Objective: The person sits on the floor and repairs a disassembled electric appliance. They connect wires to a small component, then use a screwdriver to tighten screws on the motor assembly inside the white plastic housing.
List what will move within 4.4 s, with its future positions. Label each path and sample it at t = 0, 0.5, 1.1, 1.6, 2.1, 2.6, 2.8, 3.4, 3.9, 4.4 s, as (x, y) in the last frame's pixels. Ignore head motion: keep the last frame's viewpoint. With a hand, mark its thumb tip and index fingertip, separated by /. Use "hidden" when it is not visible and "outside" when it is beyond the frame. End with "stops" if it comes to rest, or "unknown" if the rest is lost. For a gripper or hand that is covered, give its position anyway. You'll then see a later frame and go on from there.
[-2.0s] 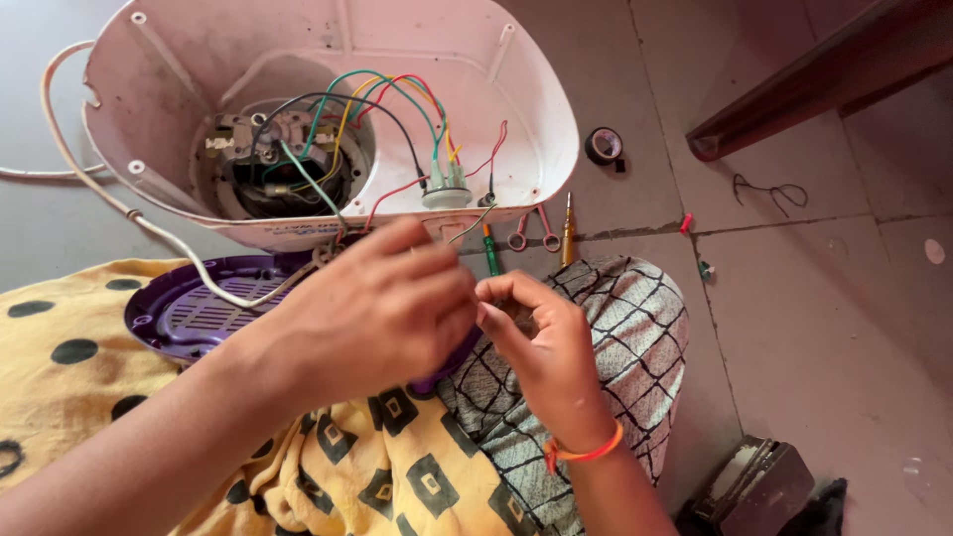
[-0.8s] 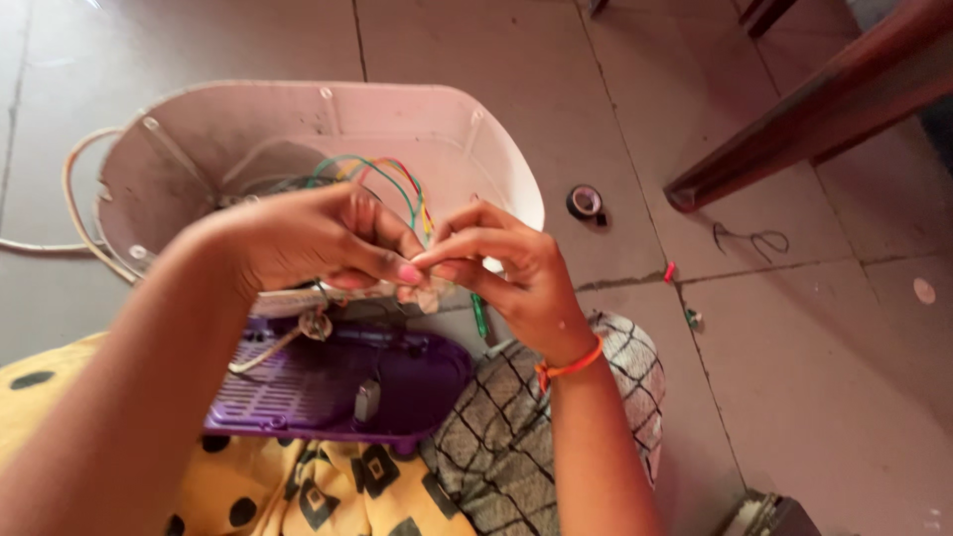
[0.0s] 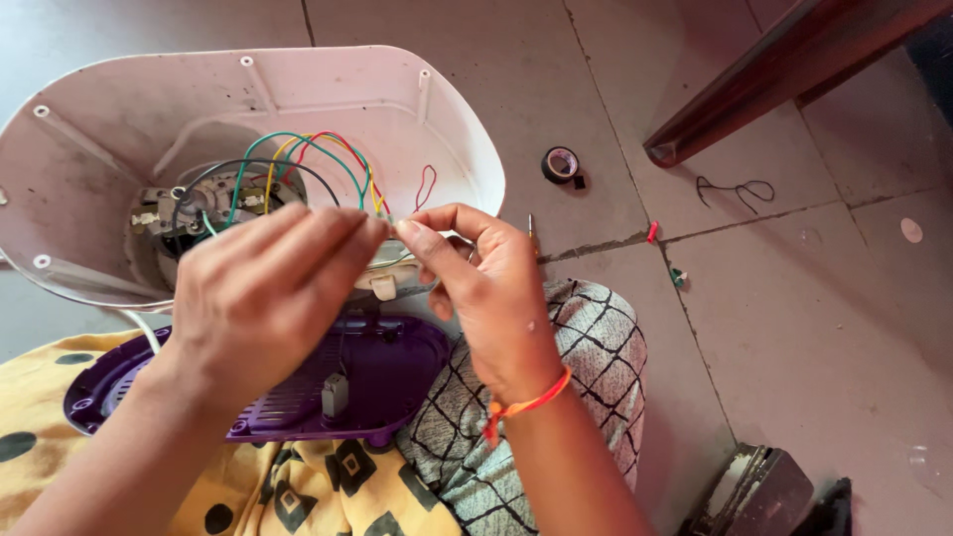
thin green wire: (393, 259) (375, 274) (386, 245) (365, 276) (364, 276) (372, 280) (370, 287) (383, 276) (379, 276) (376, 281)
small piece of black tape: (579, 182) (579, 182) (579, 182) (579, 182) (579, 182) (579, 182) (575, 175) (598, 140) (73, 172) (62, 263)
roll of black tape: (560, 164) (560, 164) (560, 164) (560, 164) (559, 164) (536, 158) stops
left hand: (353, 258)/(371, 223) (363, 252)/(371, 248) (337, 273)/(362, 249) (339, 236)/(350, 212) (343, 233)/(330, 197) (351, 241)/(343, 210) (343, 246)/(337, 221) (347, 246)/(341, 218) (362, 241)/(351, 224) (359, 242)/(360, 221)
right hand: (413, 232)/(410, 235) (396, 248)/(398, 232) (395, 260)/(397, 253) (617, 144)/(604, 154) (567, 190)/(568, 170) (603, 190)/(604, 187) (582, 190)/(593, 190) (617, 154)/(616, 157) (438, 210)/(438, 195) (406, 233)/(420, 211)

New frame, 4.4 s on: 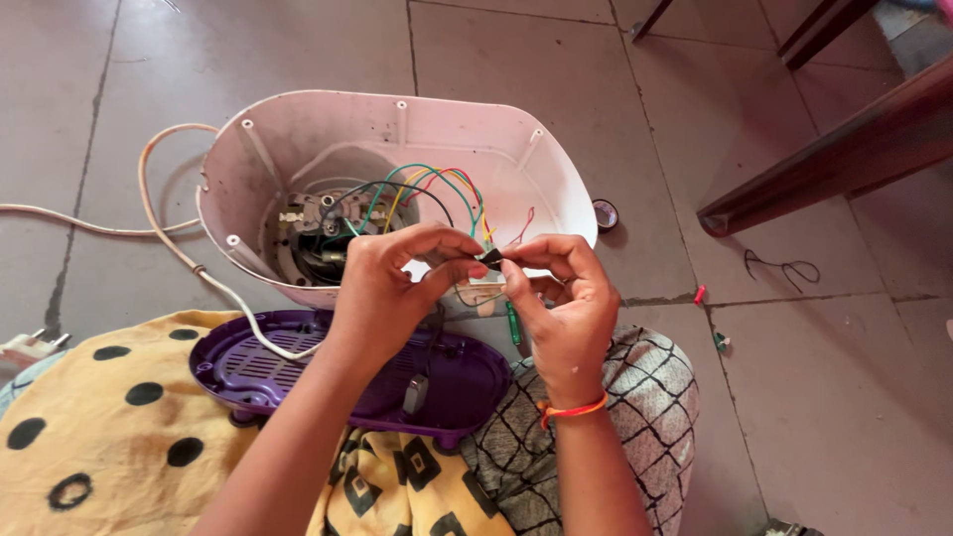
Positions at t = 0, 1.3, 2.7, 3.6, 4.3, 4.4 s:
thin green wire: (476, 302) (478, 308) (476, 310) (480, 313) (483, 314) (492, 314)
small piece of black tape: (491, 259) (522, 290) (533, 296) (538, 302) (542, 301) (547, 296)
left hand: (470, 267)/(474, 249) (459, 277)/(474, 267) (472, 278)/(476, 270) (471, 281)/(477, 272) (478, 282)/(479, 281) (475, 280)/(474, 279)
right hand: (508, 265)/(523, 249) (497, 274)/(496, 270) (499, 284)/(496, 267) (500, 283)/(493, 280) (500, 281)/(496, 278) (515, 274)/(510, 269)

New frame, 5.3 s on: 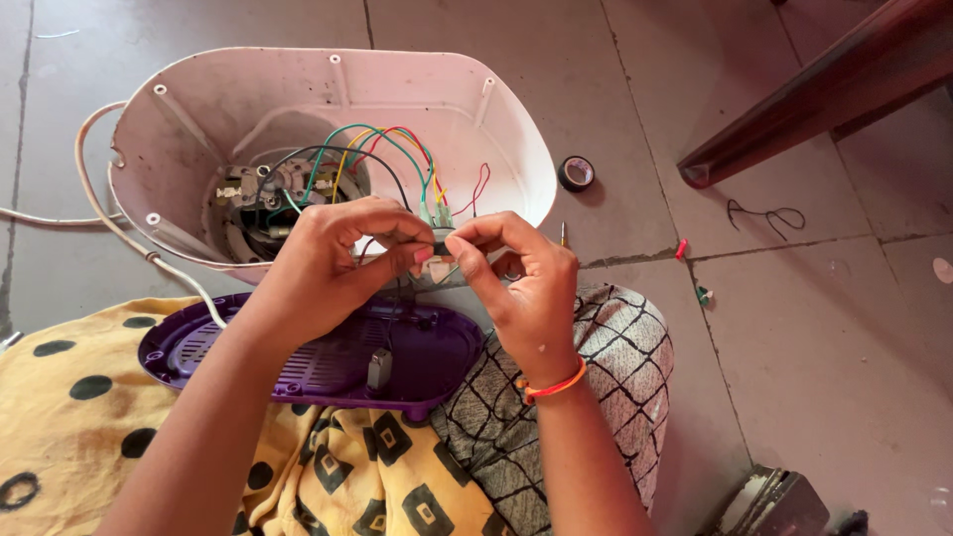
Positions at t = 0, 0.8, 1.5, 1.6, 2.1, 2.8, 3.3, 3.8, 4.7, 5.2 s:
thin green wire: (444, 278) (445, 276) (437, 270) (439, 270) (432, 266) (444, 271) (448, 264) (436, 267) (465, 218) (480, 231)
small piece of black tape: (441, 249) (446, 239) (434, 241) (443, 244) (441, 247) (443, 240) (445, 236) (436, 241) (487, 208) (483, 217)
left hand: (420, 258)/(426, 245) (417, 251)/(423, 239) (411, 255)/(420, 238) (415, 246)/(417, 237) (423, 238)/(422, 238) (425, 251)/(427, 241) (424, 240)/(421, 235) (419, 245)/(421, 234) (452, 216)/(466, 200) (471, 221)/(435, 187)
right hand: (457, 242)/(461, 239) (462, 252)/(470, 232) (437, 256)/(444, 240) (448, 249)/(454, 231) (438, 254)/(441, 230) (450, 252)/(453, 245) (467, 243)/(473, 223) (445, 251)/(447, 233) (527, 219)/(529, 203) (493, 232)/(504, 210)

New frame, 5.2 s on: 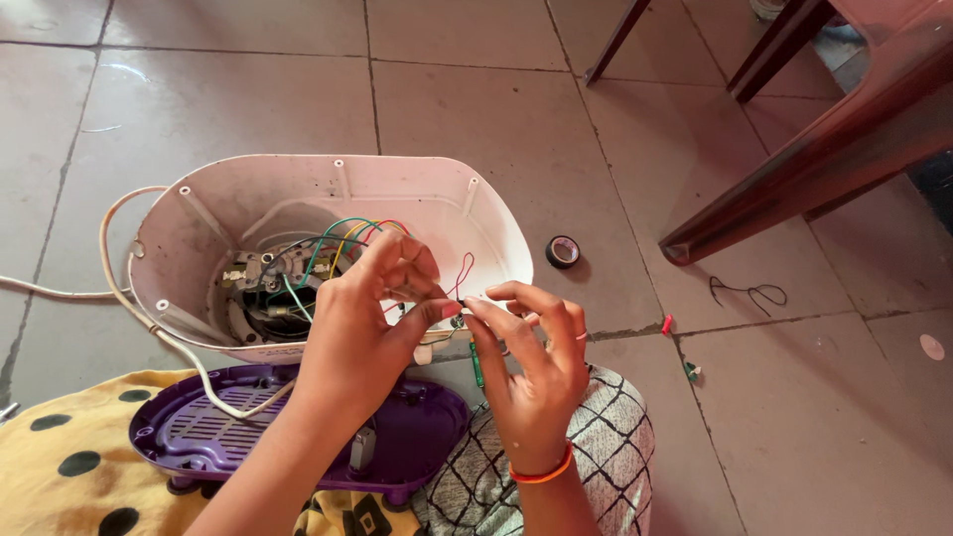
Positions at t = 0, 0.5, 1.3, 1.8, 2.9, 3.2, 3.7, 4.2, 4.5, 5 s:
thin green wire: (457, 317) (447, 301) (429, 273) (450, 265) (457, 306) (485, 299) (484, 298) (472, 278) stops
small piece of black tape: (460, 304) (450, 269) (433, 212) (430, 228) hidden hidden hidden (455, 269) stops
green and orange screwdriver: (478, 363) (478, 363) (478, 363) (478, 363) (478, 363) (478, 363) (478, 363) (478, 363) (478, 363) (447, 314)
left hand: (450, 306)/(417, 276) (449, 340)/(472, 297) (436, 226)/(430, 223) (446, 236)/(434, 240) (415, 315)/(430, 298) (443, 318)/(445, 305) (418, 289)/(414, 273) (226, 297)/(217, 273) (228, 311)/(243, 281) (230, 307)/(236, 271)
right hand: (469, 318)/(478, 299) (490, 309)/(490, 298) (447, 266)/(458, 236) (452, 256)/(452, 248) (461, 298)/(463, 283) (478, 314)/(479, 297) (469, 313)/(472, 303) (658, 212)/(638, 227) (518, 342)/(514, 341) (501, 315)/(500, 325)

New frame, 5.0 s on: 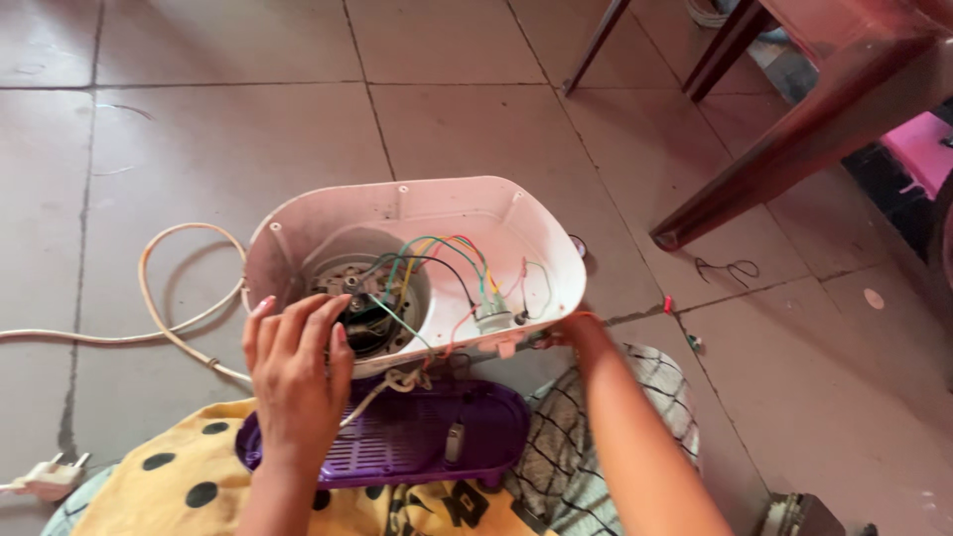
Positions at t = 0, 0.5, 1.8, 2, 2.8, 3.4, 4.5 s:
white plastic appliance housing with motor: (414, 272) (413, 266) (403, 266) (404, 268) (429, 316) (432, 316) (424, 308)
green and orange screwdriver: (534, 314) (559, 191) (303, 289) (304, 290) (331, 401) (336, 409) hidden
left hand: (339, 327)/(342, 294) (271, 320)/(252, 274) (290, 333)/(256, 268) (289, 336)/(258, 267) (315, 418)/(262, 318) (307, 417)/(254, 322) (294, 399)/(256, 317)
right hand: (522, 312)/(522, 322) (646, 231)/(649, 217) (361, 346)/(365, 323) (355, 343)/(363, 324) (373, 403)/(379, 381) (366, 407)/(373, 387) (357, 388)/(367, 387)

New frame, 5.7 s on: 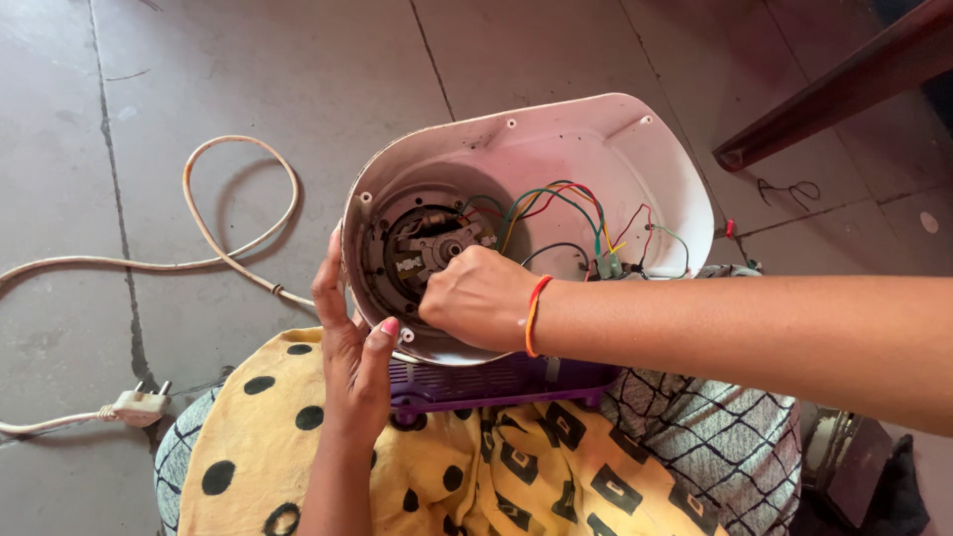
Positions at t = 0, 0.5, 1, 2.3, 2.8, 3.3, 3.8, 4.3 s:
white plastic appliance housing with motor: (521, 220) (525, 220) (524, 220) hidden hidden hidden (439, 192) (542, 185)
green and orange screwdriver: hidden hidden (426, 293) (648, 227) stops
red-handled screwdriver: hidden hidden hidden hidden hidden (746, 172) (663, 189) (642, 234)
right hand: (453, 315)/(465, 312) (445, 312)/(460, 304) (446, 304)/(449, 284) (624, 229)/(628, 224) (631, 402)/(635, 390) (749, 219)/(745, 218) (621, 171)/(618, 157) (655, 221)/(576, 253)

